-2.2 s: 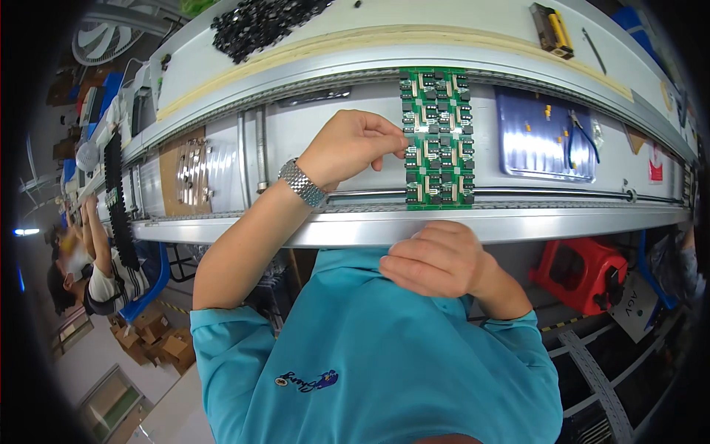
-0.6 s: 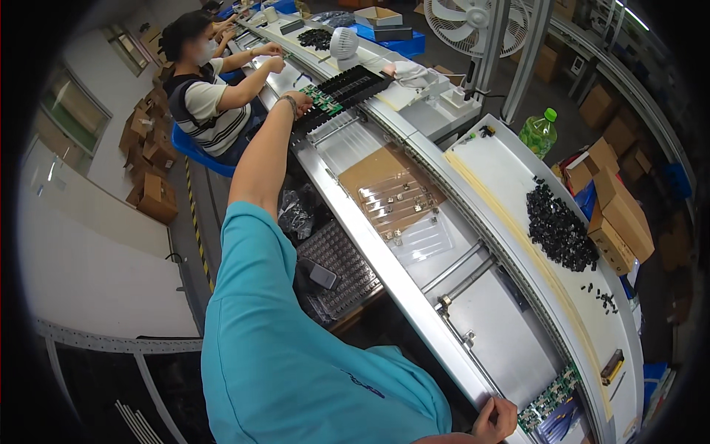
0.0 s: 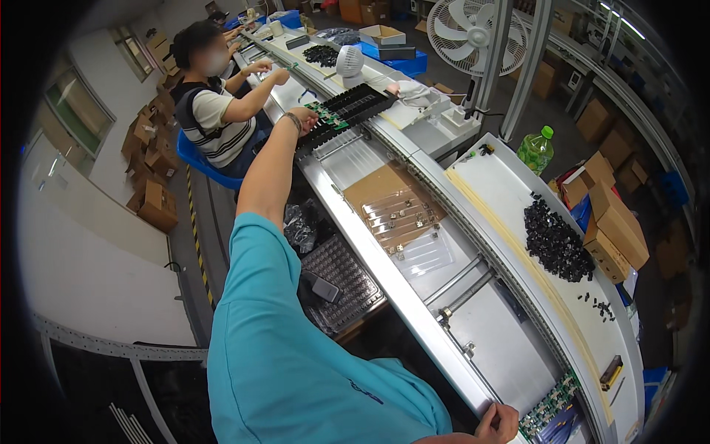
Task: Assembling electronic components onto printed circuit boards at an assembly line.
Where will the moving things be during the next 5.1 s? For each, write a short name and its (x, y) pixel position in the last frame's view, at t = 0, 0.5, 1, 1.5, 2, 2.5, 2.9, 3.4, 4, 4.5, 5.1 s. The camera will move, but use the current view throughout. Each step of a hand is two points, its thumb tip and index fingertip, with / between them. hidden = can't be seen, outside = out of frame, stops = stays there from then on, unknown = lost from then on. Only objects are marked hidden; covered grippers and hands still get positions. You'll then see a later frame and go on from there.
green circuit board strip: (327, 117) (370, 130) (525, 353) (527, 370) stops
green circuit board strip: hidden hidden hidden hidden hidden hidden (352, 142) (324, 121) (322, 120) (365, 125) (523, 351)
left hand: (316, 114)/(315, 116) (348, 129)/(347, 135) (508, 340)/(505, 344) (512, 358)/(509, 361) (516, 359)/(512, 363) (517, 362)/(512, 366) (506, 296)/(501, 296) (328, 113)/(328, 119) (313, 120)/(311, 124) (355, 125)/(352, 132) (503, 335)/(498, 338)
right hand: (496, 404)/(498, 403) (492, 409)/(495, 406) (481, 410)/(485, 410) (474, 412)/(479, 412) (476, 410)/(481, 411) (476, 411)/(481, 411) (487, 414)/(489, 411) (491, 408)/(494, 406) (494, 406)/(497, 405) (491, 407)/(493, 405) (481, 407)/(486, 408)

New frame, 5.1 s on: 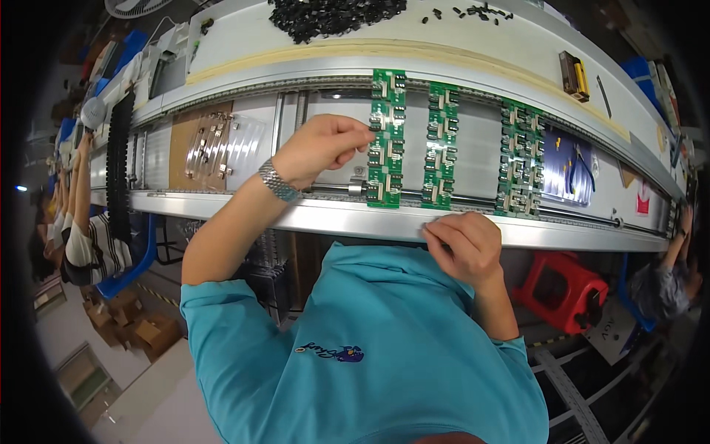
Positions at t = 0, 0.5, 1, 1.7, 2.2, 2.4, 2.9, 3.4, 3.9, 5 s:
small black electronic component: hidden hidden hidden hidden hidden hidden (431, 46) (433, 78) (436, 91) hidden
small black electronic component: hidden hidden hidden hidden hidden (445, 40) (477, 85) (477, 99) (484, 95) (458, 113)
left hand: (366, 138)/(368, 145) (379, 142)/(379, 150) (369, 138)/(374, 142) (376, 29)/(371, 9) (385, 38)/(390, 28) (388, 31)/(393, 17) (427, 60)/(433, 46) (424, 94)/(426, 89) (418, 100)/(416, 100) (387, 44)/(382, 42)
right hand: (432, 227)/(434, 225) (431, 232)/(433, 231) (463, 68)/(459, 55) (431, 12)/outside (442, 49)/(432, 32) (454, 52)/(446, 37) (481, 97)/(473, 85) (483, 113)/(473, 96) (486, 102)/(482, 93) (469, 119)/(460, 110)

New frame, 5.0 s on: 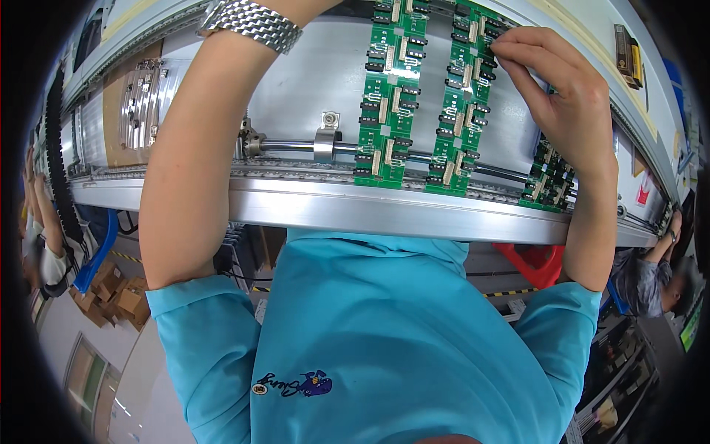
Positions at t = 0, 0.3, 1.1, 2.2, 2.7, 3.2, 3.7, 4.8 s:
small black electronic component: hidden hidden outside (479, 6) (475, 30) (481, 44) (484, 39) (439, 12)
small black electronic component: hidden hidden outside (488, 96) (486, 95) (484, 93) (484, 93) hidden
left hand: outside outside outside (449, 18)/(458, 20) (463, 25)/(462, 29) (450, 35)/(457, 36) (481, 51)/(481, 50) (428, 23)/(443, 13)
right hand: (508, 64)/(497, 49) (511, 65)/(501, 49) outside (506, 109)/(502, 98) (507, 109)/(499, 98) (516, 101)/(512, 87) (516, 96)/(519, 90) outside

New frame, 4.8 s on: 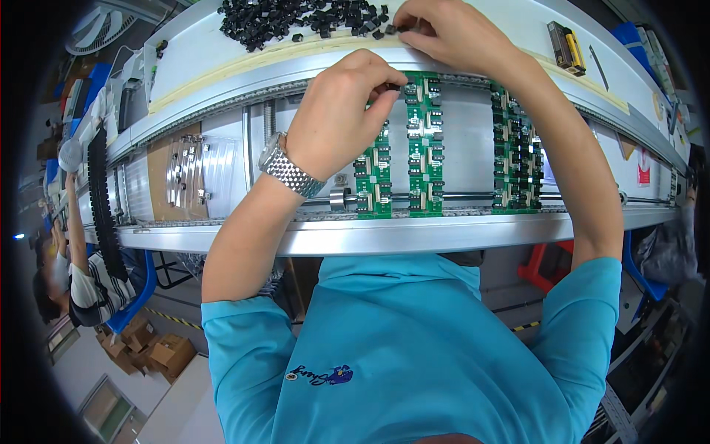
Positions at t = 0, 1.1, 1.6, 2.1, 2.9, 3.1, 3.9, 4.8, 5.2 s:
small black electronic component: (394, 87) (413, 115) hidden hidden hidden hidden hidden hidden hidden
small black electronic component: (393, 30) (469, 85) (454, 111) (423, 90) (413, 146) (410, 145) (416, 142) hidden hidden
small black electronic component: hidden hidden hidden hidden hidden hidden (467, 87) (448, 167) (448, 163)
left hand: (388, 97)/(397, 87) (406, 116)/(413, 110) (433, 117)/(436, 102) (427, 105)/(432, 86) (400, 153)/(411, 147) (400, 152)/(410, 147) (398, 140)/(400, 134) (314, 30)/(314, 23) (338, 25)/(340, 15)
right hand: (401, 34)/(398, 29) (478, 93)/(476, 80) (461, 118)/(453, 104) (470, 98)/(463, 82) (480, 95)/(477, 82) (483, 92)/(479, 79) (479, 103)/(472, 91) (466, 176)/(455, 171) (465, 171)/(457, 162)

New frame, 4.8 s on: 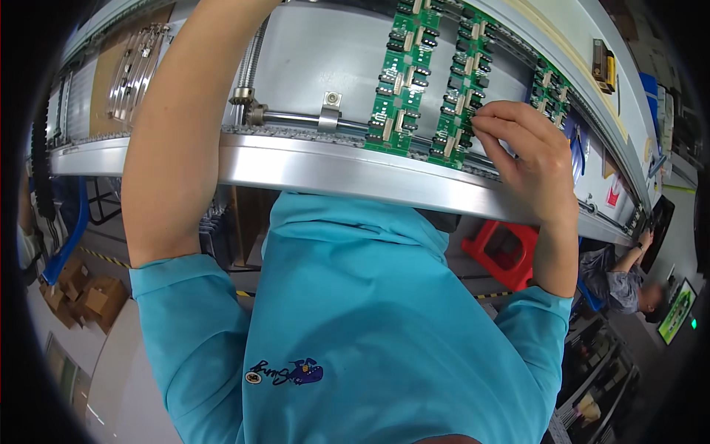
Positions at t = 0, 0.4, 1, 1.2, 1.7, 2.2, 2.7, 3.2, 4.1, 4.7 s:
small black electronic component: hidden hidden outside outside (445, 118) (435, 124) hidden hidden hidden hidden
small black electronic component: hidden hidden outside (526, 40) (468, 215) (452, 207) (459, 199) (468, 164) (464, 154) hidden
left hand: outside outside outside (487, 71)/(499, 62) (423, 128)/(442, 125) (419, 129)/(437, 126) (427, 124)/(444, 118) outside outside outside
right hand: (488, 134)/(481, 124) (493, 128)/(488, 117) outside (533, 57)/(518, 42) (468, 230)/(474, 217) (455, 211)/(466, 212) (465, 208)/(472, 206) (474, 181)/(478, 174) (472, 168)/(470, 161) outside

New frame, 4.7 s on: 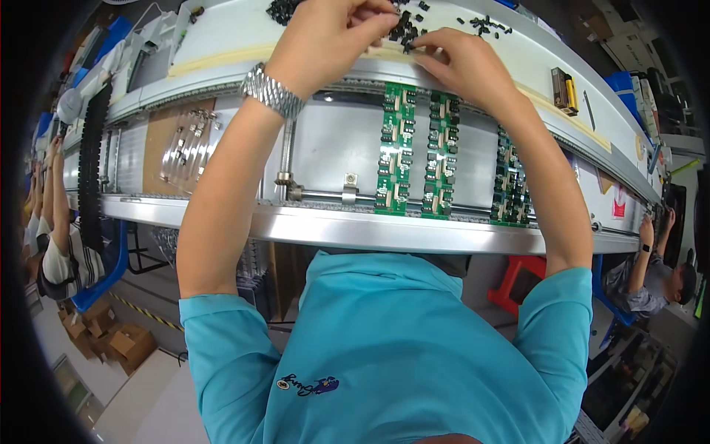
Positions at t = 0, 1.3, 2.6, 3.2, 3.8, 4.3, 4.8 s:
small black electronic component: (396, 11) (388, 89) hidden hidden hidden hidden hidden
small black electronic component: (410, 48) (478, 127) (421, 113) hidden hidden hidden hidden
small black electronic component: hidden hidden hidden (420, 42) (476, 109) (476, 122) (449, 134)
small black electronic component: hidden hidden hidden hidden hidden (419, 37) (384, 60)
left hand: (390, 25)/(396, 23) (382, 92)/(386, 85) (385, 90)/(384, 96) (371, 87)/(379, 81) (400, 41)/(396, 34) (412, 39)/(407, 32) (382, 62)/(388, 65)
right hand: (426, 58)/(428, 52) (479, 136)/(478, 124) (431, 118)/(425, 112) (432, 51)/(431, 44) (481, 121)/(477, 115) (480, 132)/(478, 123) (460, 145)/(455, 133)

